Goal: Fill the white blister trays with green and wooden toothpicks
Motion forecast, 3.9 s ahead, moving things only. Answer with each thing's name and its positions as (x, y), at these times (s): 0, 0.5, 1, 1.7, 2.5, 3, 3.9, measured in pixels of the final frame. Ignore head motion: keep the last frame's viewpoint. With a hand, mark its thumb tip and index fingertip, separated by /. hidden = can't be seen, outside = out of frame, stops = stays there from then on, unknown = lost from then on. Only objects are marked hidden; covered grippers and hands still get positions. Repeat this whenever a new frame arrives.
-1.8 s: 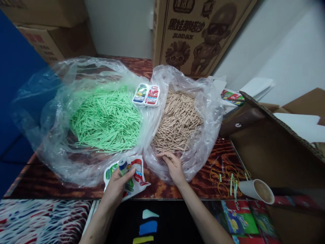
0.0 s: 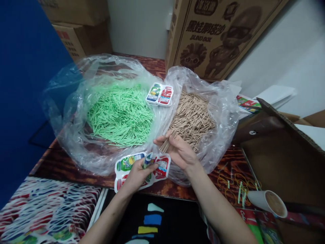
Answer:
white twin-bottle printed pouch: (155, 166) (156, 166) (153, 162) (141, 156) (124, 166) (105, 170) (85, 146)
bunch of tan wooden toothpicks: (167, 142) (170, 144) (163, 150) hidden hidden hidden hidden
left hand: (158, 165)/(156, 166) (158, 165)/(156, 167) (155, 162)/(154, 164) (144, 154)/(145, 154) (123, 161)/(124, 163) (103, 166)/(103, 169) (79, 140)/(77, 140)
right hand: (171, 137)/(168, 137) (170, 138)/(170, 139) (164, 152)/(159, 146) (154, 152)/(146, 148) (136, 145)/(134, 149) (126, 130)/(126, 134) (124, 133)/(124, 135)

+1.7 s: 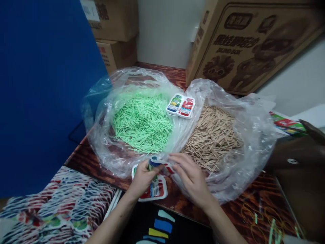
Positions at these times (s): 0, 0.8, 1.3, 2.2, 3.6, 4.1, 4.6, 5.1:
white twin-bottle printed pouch: (160, 167) (143, 173) (125, 174) (107, 147) stops
bunch of green toothpicks: hidden hidden (146, 139) (143, 136) (150, 152) (157, 154) (138, 132) (139, 126)
left hand: (164, 165)/(163, 165) (143, 169)/(144, 170) (125, 170)/(124, 172) (105, 141)/(103, 140) (147, 152)/(149, 153) (126, 179)/(131, 185) (119, 214)/(127, 210) (124, 227)/(135, 212)
right hand: (175, 166)/(168, 161) (156, 155)/(153, 158) (145, 137)/(145, 141) (143, 139)/(142, 141) (151, 156)/(151, 156) (154, 156)/(155, 156) (142, 139)/(137, 139) (138, 130)/(139, 131)

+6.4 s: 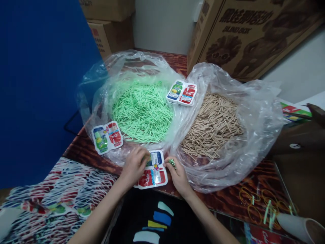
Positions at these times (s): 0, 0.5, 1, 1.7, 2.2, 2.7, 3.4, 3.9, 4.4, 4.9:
white twin-bottle printed pouch: (152, 169) (154, 168) (153, 162) (150, 164) (151, 167) (153, 167) (149, 168) (160, 171) (165, 174) (166, 169)
stack of white twin-bottle printed pouches: (152, 171) (154, 169) (154, 164) (153, 166) (155, 170) (154, 169) (148, 174) stops
bunch of green toothpicks: (172, 163) (174, 163) (172, 154) (172, 156) (172, 156) (172, 155) (144, 128) (170, 135) (174, 143) (167, 146)
left hand: (149, 156)/(150, 156) (152, 161)/(148, 150) (150, 154)/(146, 145) (149, 152)/(146, 148) (145, 150)/(144, 152) (149, 154)/(146, 153) (140, 155)/(142, 157) (154, 155)/(156, 159) (159, 157)/(161, 160) (158, 155)/(160, 156)
right hand: (168, 162)/(165, 163) (169, 162)/(165, 163) (166, 153)/(163, 155) (167, 153)/(163, 156) (167, 154)/(163, 156) (166, 154)/(164, 156) (145, 129)/(143, 132) (167, 130)/(168, 126) (174, 135)/(172, 138) (167, 150)/(163, 140)

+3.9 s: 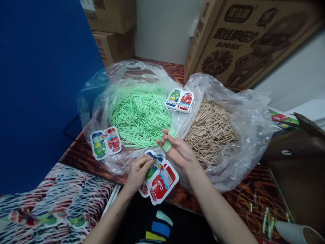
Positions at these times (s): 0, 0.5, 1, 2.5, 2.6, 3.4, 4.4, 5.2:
white twin-bottle printed pouch: (159, 177) (165, 180) (165, 176) (163, 176) (164, 175) (173, 175) (167, 175) (168, 177)
bunch of green toothpicks: (169, 141) (173, 148) (167, 152) hidden hidden hidden hidden hidden
bunch of tan wooden toothpicks: hidden hidden hidden hidden hidden hidden (196, 147) (207, 142)
left hand: (153, 161)/(155, 165) (158, 162)/(159, 165) (157, 160)/(159, 161) (164, 177)/(164, 177) (165, 173)/(166, 174) (177, 177)/(173, 171) (170, 173)/(168, 175) (171, 174)/(167, 177)
right hand: (166, 136)/(167, 132) (173, 141)/(171, 144) (167, 156)/(163, 145) (171, 173)/(168, 174) (172, 171)/(172, 179) (177, 165)/(185, 179) (191, 154)/(189, 155) (205, 141)/(203, 142)

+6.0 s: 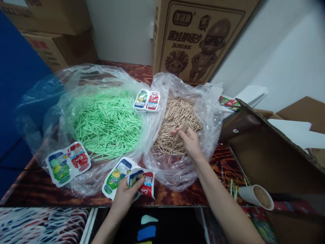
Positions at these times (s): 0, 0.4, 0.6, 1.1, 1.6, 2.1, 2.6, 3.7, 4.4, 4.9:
white twin-bottle printed pouch: (142, 182) (141, 182) (140, 182) (139, 182) (136, 179) (133, 177) (135, 178) (135, 180) (134, 180) (139, 181)
bunch of tan wooden toothpicks: (182, 130) (169, 154) (169, 156) (166, 161) (165, 162) (166, 162) (165, 164) (168, 156) (168, 153) (169, 152)
left hand: (145, 179)/(144, 179) (145, 178)/(144, 178) (143, 179)/(143, 178) (143, 179)/(142, 179) (139, 177)/(138, 176) (137, 175)/(135, 175) (138, 175)/(137, 178) (139, 176)/(138, 177) (137, 178)/(137, 178) (142, 178)/(142, 177)
right hand: (179, 129)/(178, 129) (168, 153)/(166, 151) (165, 157)/(162, 155) (162, 161)/(158, 162) (161, 161)/(157, 164) (162, 161)/(158, 164) (161, 162)/(157, 164) (168, 155)/(166, 156) (170, 156)/(166, 158) (168, 148)/(167, 148)

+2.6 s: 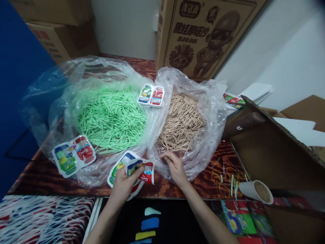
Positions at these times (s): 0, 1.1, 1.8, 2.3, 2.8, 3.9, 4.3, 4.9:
white twin-bottle printed pouch: (141, 171) (141, 172) (139, 172) (144, 174) (146, 173) (133, 165) (86, 170) (68, 155)
bunch of tan wooden toothpicks: (169, 158) (172, 151) (172, 148) (173, 147) (159, 153) hidden hidden hidden
left hand: (143, 168)/(142, 170) (145, 168)/(143, 170) (143, 170)/(142, 171) (147, 171)/(147, 170) (149, 171)/(148, 169) (135, 162)/(137, 163) (88, 162)/(90, 162) (64, 152)/(59, 152)
right hand: (165, 157)/(161, 158) (172, 149)/(169, 151) (174, 151)/(169, 153) (172, 142)/(171, 142) (158, 144)/(158, 145) (148, 161)/(143, 162) (131, 157)/(125, 154) (99, 142)/(100, 141)

